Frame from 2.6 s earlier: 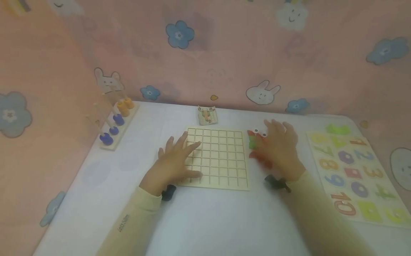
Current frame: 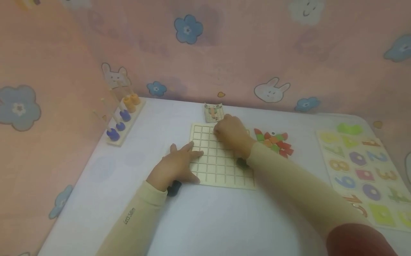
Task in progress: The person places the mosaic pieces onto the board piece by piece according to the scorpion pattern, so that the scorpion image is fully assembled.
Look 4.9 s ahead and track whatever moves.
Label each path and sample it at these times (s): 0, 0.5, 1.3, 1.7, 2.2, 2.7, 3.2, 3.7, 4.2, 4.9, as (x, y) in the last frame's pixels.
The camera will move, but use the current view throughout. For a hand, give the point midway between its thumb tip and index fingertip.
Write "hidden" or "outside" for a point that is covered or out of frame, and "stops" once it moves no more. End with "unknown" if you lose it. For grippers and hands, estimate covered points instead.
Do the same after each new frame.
white eye tile: (273, 133) (273, 133) (270, 133) (269, 133) (267, 131) (266, 131) (231, 130) stops

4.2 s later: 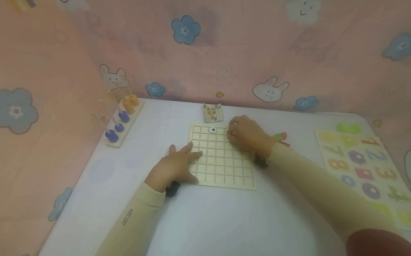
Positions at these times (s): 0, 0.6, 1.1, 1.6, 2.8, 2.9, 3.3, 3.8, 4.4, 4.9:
red quarter-circle tile: (284, 135) (284, 135) hidden hidden (284, 135) (284, 133) (248, 126) (236, 132) stops
right hand: (235, 134) (236, 134) (285, 128) unknown

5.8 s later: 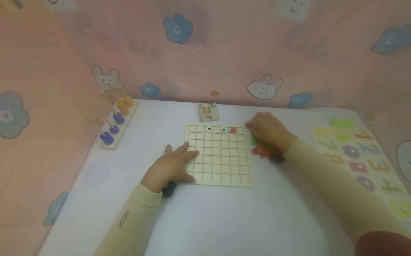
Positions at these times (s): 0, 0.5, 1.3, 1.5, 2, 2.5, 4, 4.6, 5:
red quarter-circle tile: (248, 126) (247, 125) (246, 128) (241, 135) stops
right hand: (253, 126) (254, 128) (252, 131) (248, 138) (246, 139) (256, 131) (246, 138) (242, 139) unknown

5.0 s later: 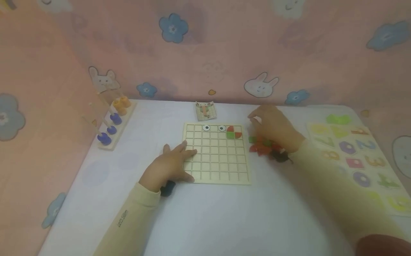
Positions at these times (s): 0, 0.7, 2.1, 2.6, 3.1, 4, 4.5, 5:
green square tile: (271, 131) (272, 130) (225, 141) stops
green square tile: hidden (267, 142) (267, 142) (267, 142) (267, 142) (266, 142) (265, 143) (259, 138)

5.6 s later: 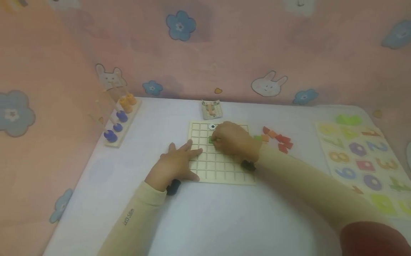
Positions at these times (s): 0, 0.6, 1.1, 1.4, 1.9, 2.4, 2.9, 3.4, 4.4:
green square tile: (258, 138) (258, 138) (257, 139) (257, 139) (256, 139) (242, 135) (202, 133) stops
right hand: (219, 141) (218, 143) (258, 138) (268, 144) (267, 147) (250, 140) (211, 137) (210, 135) (274, 140)

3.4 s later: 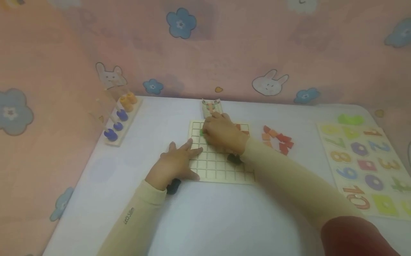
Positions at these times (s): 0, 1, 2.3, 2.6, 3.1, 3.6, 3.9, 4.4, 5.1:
red quarter-circle tile: (266, 129) (265, 129) (261, 129) (261, 129) (234, 123) (204, 125) stops
right hand: (211, 134) (275, 139) (273, 136) (270, 136) (239, 127) (211, 127) (210, 128) (221, 116) (273, 144)

